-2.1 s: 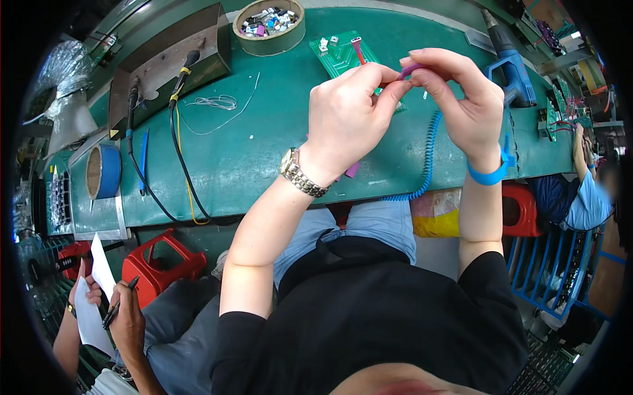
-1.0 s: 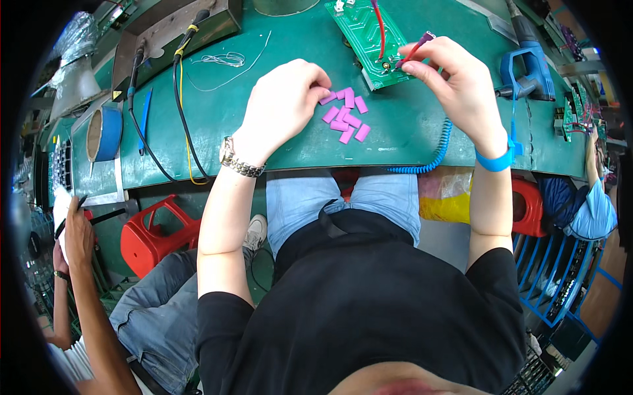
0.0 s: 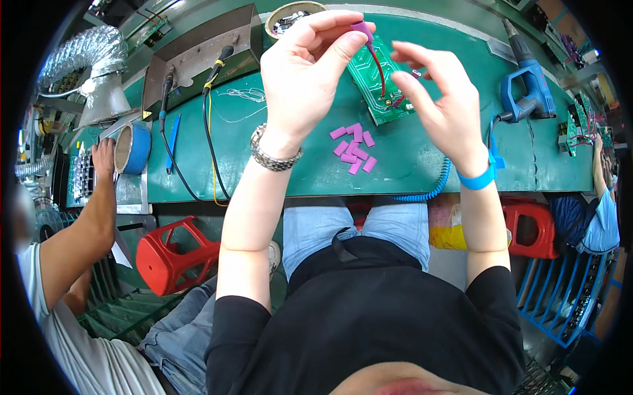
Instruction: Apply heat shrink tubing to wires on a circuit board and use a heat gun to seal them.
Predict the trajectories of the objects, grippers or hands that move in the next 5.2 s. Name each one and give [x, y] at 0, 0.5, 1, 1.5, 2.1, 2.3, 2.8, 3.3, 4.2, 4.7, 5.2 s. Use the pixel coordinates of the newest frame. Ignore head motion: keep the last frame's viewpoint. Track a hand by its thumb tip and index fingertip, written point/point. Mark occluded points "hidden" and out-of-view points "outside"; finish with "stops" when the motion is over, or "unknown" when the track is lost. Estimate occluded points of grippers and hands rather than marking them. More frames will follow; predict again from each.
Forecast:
green circuit board with red wires: [381, 82] [381, 82] [381, 82] [381, 82] [381, 82] [381, 82] [379, 73] [376, 77] [422, 40] stops
blue heat gun: [530, 79] [530, 79] [530, 79] [530, 79] [530, 79] [530, 79] [530, 79] [530, 79] [531, 84] [570, 92] [549, 121]
purple heat shrink tube: [362, 33] [350, 31] hidden hidden [385, 86] [390, 91] hidden hidden hidden [420, 43] [420, 43]
left hand: [360, 38]/[359, 16] [356, 39]/[357, 20] [365, 48]/[362, 31] [376, 51]/[371, 38] [380, 90]/[377, 83] [380, 91]/[376, 86] [380, 92]/[373, 87] [348, 81]/[335, 65] [402, 36]/[398, 40] [362, 36]/[358, 30] [344, 42]/[345, 35]
right hand: [394, 82]/[397, 54] [375, 57]/[374, 48] [389, 54]/[386, 48] [395, 54]/[390, 48] [433, 98]/[434, 77] [426, 103]/[423, 88] [401, 103]/[401, 96] [506, 95]/[511, 88] [535, 89]/[532, 92] [564, 120]/[558, 110] [551, 182]/[548, 158]

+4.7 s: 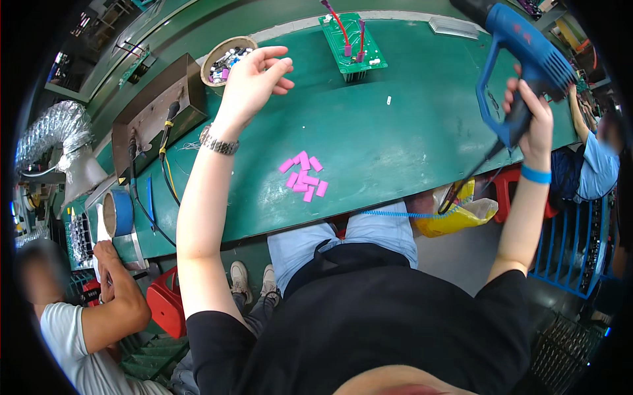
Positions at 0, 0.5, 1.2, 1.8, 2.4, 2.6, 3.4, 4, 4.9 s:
blue heat gun: [524, 49] [502, 91] [520, 147] [521, 97] [495, 86] [499, 85] [494, 78] [498, 68] [485, 47]
left hand: [287, 61]/[284, 54] [268, 75]/[271, 65] [313, 43]/[309, 34] [287, 52]/[284, 43] [283, 54]/[282, 45] [286, 53]/[284, 44] [287, 56]/[286, 47] [290, 58]/[289, 49] [285, 64]/[285, 54]
right hand: [522, 82]/[514, 73] [516, 159]/[509, 132] [519, 151]/[512, 146] [526, 155]/[516, 148] [511, 152]/[505, 141] [508, 153]/[502, 141] [512, 143]/[502, 124] [520, 117]/[502, 99] [510, 90]/[488, 77]

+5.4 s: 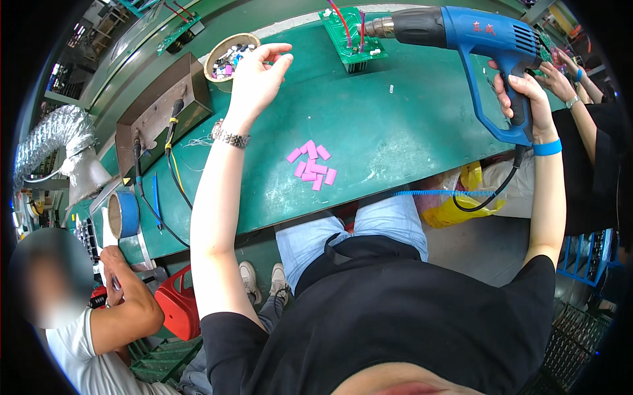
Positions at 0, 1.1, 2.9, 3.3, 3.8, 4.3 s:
green circuit board with red wires: [352, 38] [352, 38] [361, 40] [466, 93] [523, 61] [518, 55]
blue heat gun: [485, 33] [496, 48] [469, 31] stops
green circuit board with red wires: [180, 35] [180, 35] [180, 35] [180, 35] [180, 35] [228, 3]
purple heat shrink tube: [360, 47] [360, 47] hidden [506, 87] hidden hidden
purple heat shrink tube: [349, 41] [349, 41] hidden [490, 71] hidden hidden
left hand: [290, 59]/[290, 50] [294, 61]/[293, 52] [263, 87]/[265, 73] [254, 60]/[261, 51] [244, 8]/[247, 12] [220, 10]/[224, 6]
right hand: [509, 76]/[489, 63] [520, 91]/[499, 76] [345, 15]/[347, 11] [514, 32]/[506, 30] [539, 69]/[540, 65] [442, 146]/[441, 133]

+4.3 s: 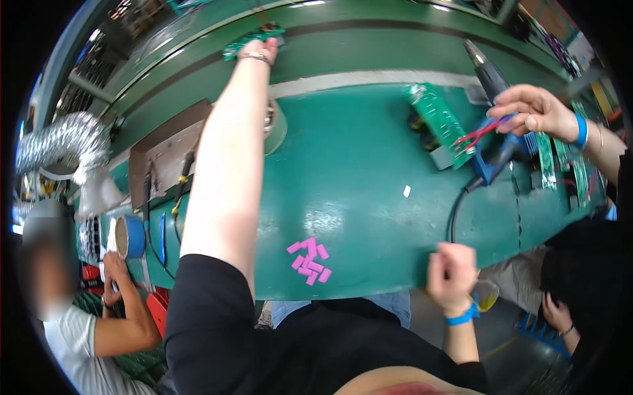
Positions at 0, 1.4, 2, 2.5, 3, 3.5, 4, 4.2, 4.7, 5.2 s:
green circuit board with red wires: [252, 41] [315, 194] [304, 204] stops
green circuit board with red wires: [438, 123] [359, 210] [319, 248] stops
purple heat shrink tube: hidden [299, 231] [305, 232] [260, 184] [279, 157] [273, 163] [277, 173] [286, 168] [315, 177] [305, 207]
purple heat shrink tube: hidden [321, 247] [325, 240] [347, 266] [323, 254] [325, 249] [325, 249] [326, 243] [309, 216] [294, 210]
left hand: [249, 37]/[254, 33] [295, 171]/[299, 176] [300, 236]/[298, 226] [260, 200]/[262, 176] [269, 161]/[274, 138] [263, 167]/[272, 151] [268, 174]/[277, 156] [281, 170]/[285, 147] [313, 193]/[310, 175] [304, 197]/[301, 181]
right hand: [443, 252]/[445, 243] [373, 202]/[372, 190] [329, 247]/[331, 230] [350, 265]/[344, 252] [324, 254]/[319, 238] [326, 249]/[321, 233] [327, 248]/[321, 234] [326, 243]/[320, 228] [318, 218]/[315, 198] [303, 205]/[296, 180]

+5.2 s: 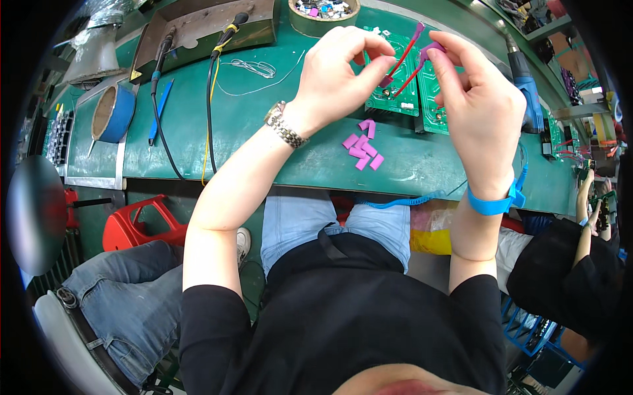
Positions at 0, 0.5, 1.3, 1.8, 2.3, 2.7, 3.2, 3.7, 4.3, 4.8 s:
green circuit board with red wires: [394, 76] [394, 76] [394, 76] [394, 76] [394, 76] [394, 76] [394, 76] [394, 76] [394, 80] [384, 63]
purple heat shrink tube: [386, 81] hidden hidden hidden hidden [388, 80] [389, 79] [392, 78] [390, 78] [372, 58]
purple heat shrink tube: [431, 50] [432, 50] [438, 56] [440, 56] [429, 60] [421, 58] [405, 81] [400, 94] [399, 92] [381, 69]
left hand: [394, 68]/[398, 52] [420, 77]/[408, 71] [425, 79]/[408, 73] [426, 79]/[409, 73] [421, 78]/[410, 71] [389, 73]/[391, 61] [381, 82]/[379, 76] [385, 82]/[381, 75] [380, 79]/[383, 58] [360, 59]/[357, 37]
right hand: [434, 52]/[437, 32] [438, 53]/[439, 35] [452, 58]/[449, 45] [453, 59]/[451, 45] [433, 57]/[433, 48] [413, 65]/[416, 47] [409, 84]/[414, 76] [407, 98]/[410, 93] [404, 99]/[411, 88] [379, 163]/[390, 149]

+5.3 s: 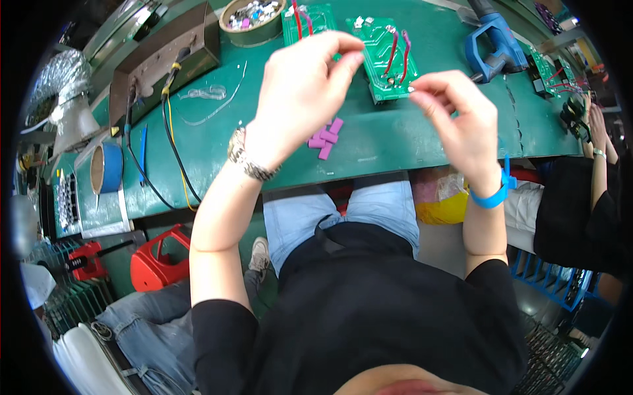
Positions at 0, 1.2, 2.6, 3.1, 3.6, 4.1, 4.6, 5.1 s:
green circuit board with red wires: [386, 59] [386, 59] [386, 59] [386, 59] [386, 59] [386, 59] [386, 59] [392, 75]
purple heat shrink tube: [415, 94] [445, 35] [442, 37] [441, 42] [439, 33] [439, 49] [406, 81] [409, 78]
left hand: [359, 58]/[358, 46] [422, 50]/[414, 41] [424, 51]/[413, 45] [427, 49]/[414, 40] [411, 47]/[400, 27] [402, 62]/[399, 48] [397, 56]/[397, 46] [368, 54]/[367, 46]
right hand: [415, 100]/[418, 89] [454, 32]/[441, 32] [449, 37]/[443, 22] [439, 36]/[434, 18] [433, 36]/[438, 29] [430, 51]/[432, 43] [408, 78]/[407, 67] [414, 84]/[415, 77]

